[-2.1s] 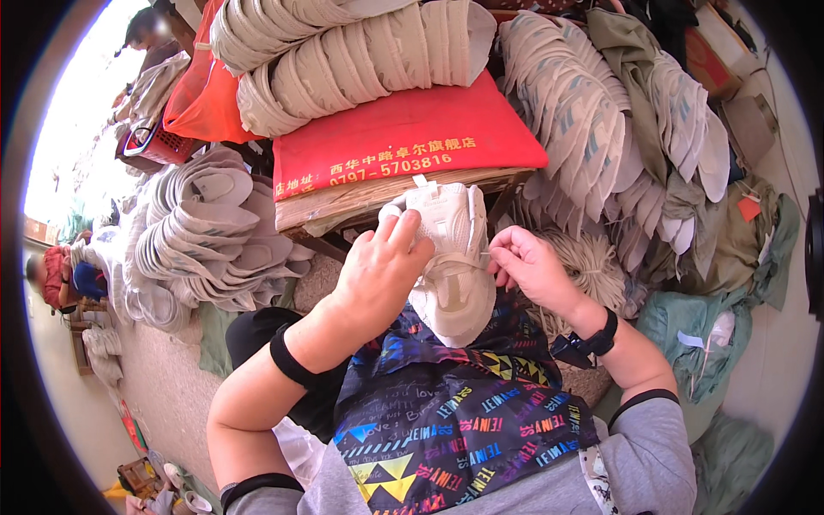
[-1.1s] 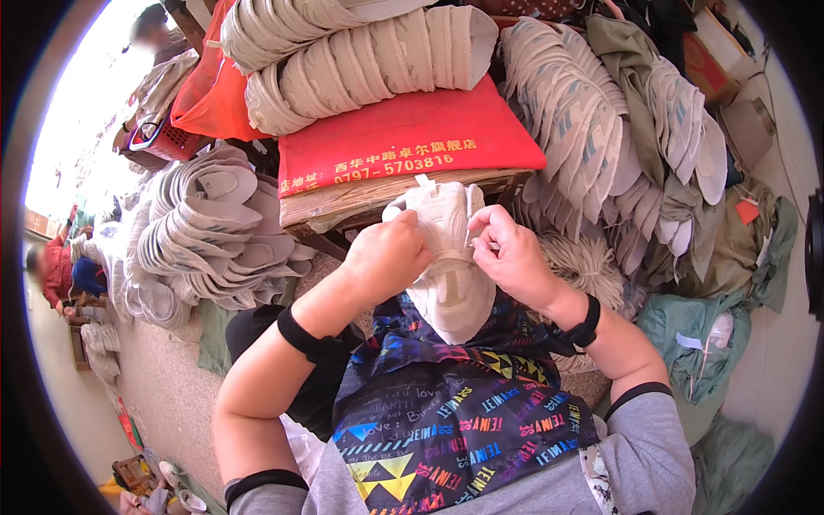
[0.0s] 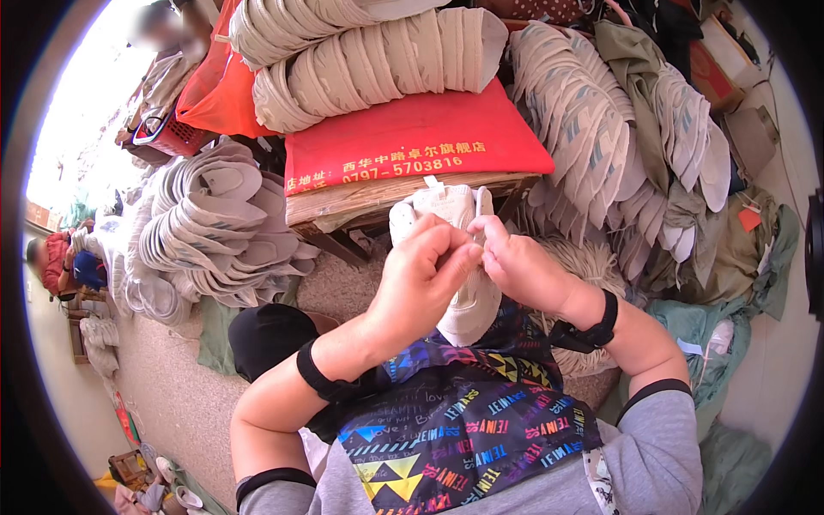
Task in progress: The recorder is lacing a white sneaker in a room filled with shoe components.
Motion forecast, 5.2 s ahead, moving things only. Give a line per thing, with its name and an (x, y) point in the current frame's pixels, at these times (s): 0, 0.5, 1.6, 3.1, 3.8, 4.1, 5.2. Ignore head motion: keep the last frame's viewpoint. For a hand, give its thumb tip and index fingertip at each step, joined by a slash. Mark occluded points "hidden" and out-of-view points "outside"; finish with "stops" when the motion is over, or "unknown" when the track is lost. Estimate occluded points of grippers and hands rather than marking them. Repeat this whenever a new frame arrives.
white sneaker: (469, 277) (457, 267) (465, 270) (453, 262) stops
white shoelace: (474, 247) (456, 259) (470, 254) (446, 253) (434, 133) (448, 246) (452, 253)
left hand: (471, 251)/(463, 253) (439, 221)/(440, 233) (459, 249)/(456, 244) (424, 225)/(425, 211) (419, 274)/(425, 317) (378, 189)/(420, 270) (221, 155)/(249, 144)
right hand: (485, 251)/(479, 228) (479, 245)/(471, 238) (492, 261)/(478, 237) (444, 203)/(441, 202) (488, 18)/(488, 18) (488, 244)/(488, 234) (511, 171)/(503, 181)

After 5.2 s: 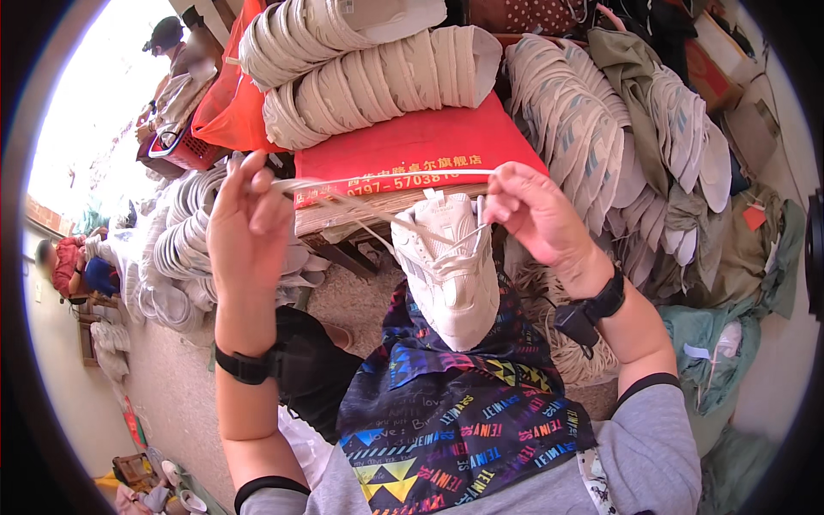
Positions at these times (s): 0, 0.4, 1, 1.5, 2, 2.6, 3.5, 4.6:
white shoelace: (445, 257) (442, 252) (448, 259) (446, 260) (458, 262) (465, 261) (457, 264) (449, 259)
left hand: (236, 169)/(261, 159) (194, 245)/(192, 253) (165, 290)/(165, 279) (254, 249)/(261, 234) (433, 268)/(433, 252) (445, 260)/(436, 253) (432, 256)/(427, 269) (388, 244)/(396, 225)
right hand: (502, 181)/(495, 190) (515, 195)/(515, 207) (627, 153)/(619, 149) (655, 174)/(648, 171) (495, 247)/(498, 250) (493, 255)/(496, 260) (490, 254)/(494, 243) (482, 255)/(485, 249)

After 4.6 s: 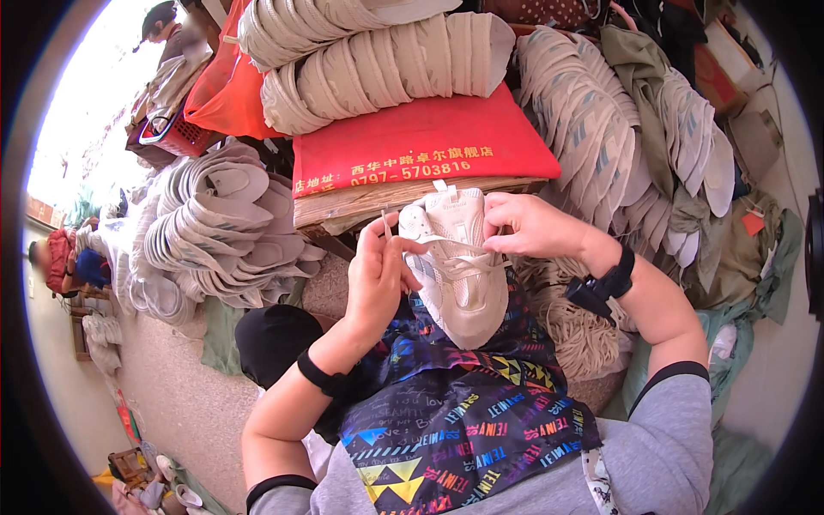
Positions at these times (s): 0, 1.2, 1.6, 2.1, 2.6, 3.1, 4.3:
left hand: (394, 238)/(402, 217) (432, 257)/(434, 270) (438, 248)/(446, 268) (437, 260)/(439, 271) (439, 253)/(441, 276) (435, 249)/(428, 261) outside/(396, 42)
right hand: (491, 251)/(494, 244) (448, 247)/(447, 242) (450, 247)/(445, 241) (478, 237)/(477, 231) (452, 252)/(446, 247) (462, 245)/(462, 239) (499, 272)/(495, 258)

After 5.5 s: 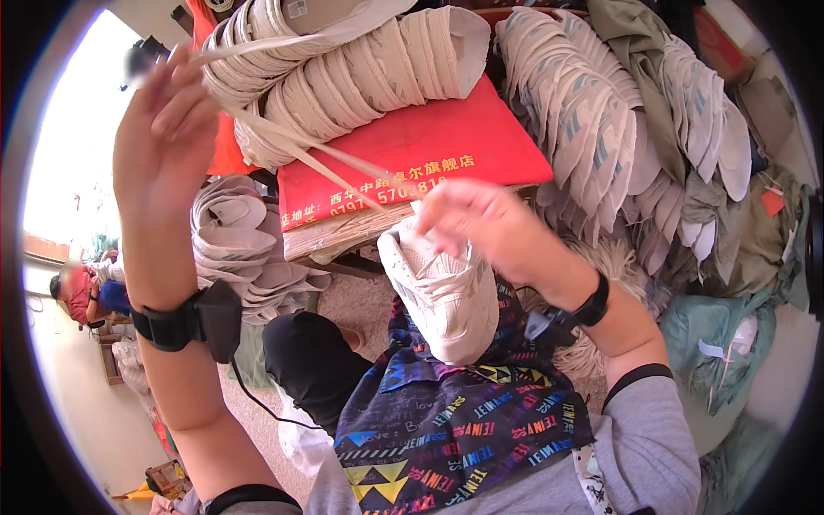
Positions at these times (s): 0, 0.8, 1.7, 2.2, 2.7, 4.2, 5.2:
white shoelace: (328, 152) (440, 269) (453, 271) (440, 271) (444, 277) (438, 277) (427, 292)
left hand: (160, 67)/(177, 59) (166, 294)/(166, 291) (430, 280)/(421, 270) (395, 264)/(387, 249) (402, 279)/(415, 288) (409, 284)/(404, 270) (374, 286)/(389, 289)
right hand: (435, 219)/(421, 227) (715, 175)/(710, 161) (485, 257)/(490, 258) (484, 257)/(493, 260) (490, 260)/(486, 248) (454, 248)/(451, 240) (440, 257)/(433, 244)

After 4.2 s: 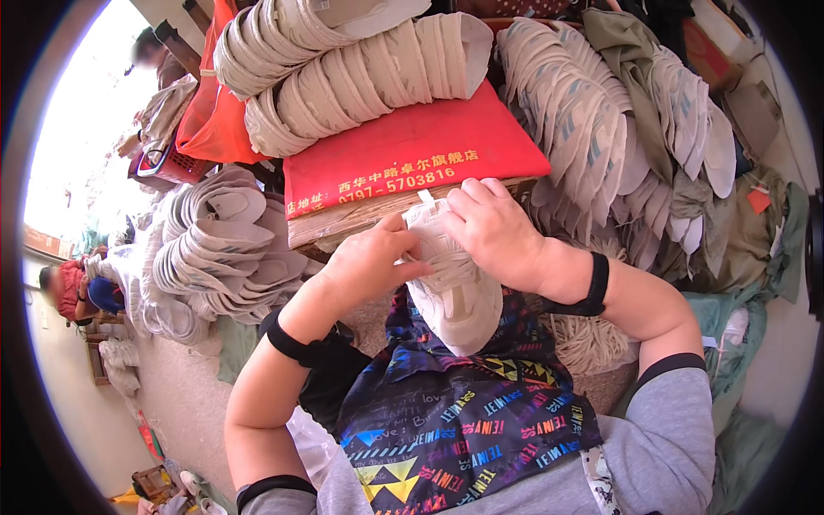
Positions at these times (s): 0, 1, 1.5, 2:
white shoelace: (445, 261) (437, 271) (441, 267) (457, 249)
left hand: (416, 269)/(411, 256) (391, 259)/(404, 264) (413, 263)/(409, 262) (429, 253)/(424, 250)
right hand: (461, 232)/(459, 225) (446, 243)/(441, 229) (418, 235)/(413, 225) (456, 224)/(456, 217)

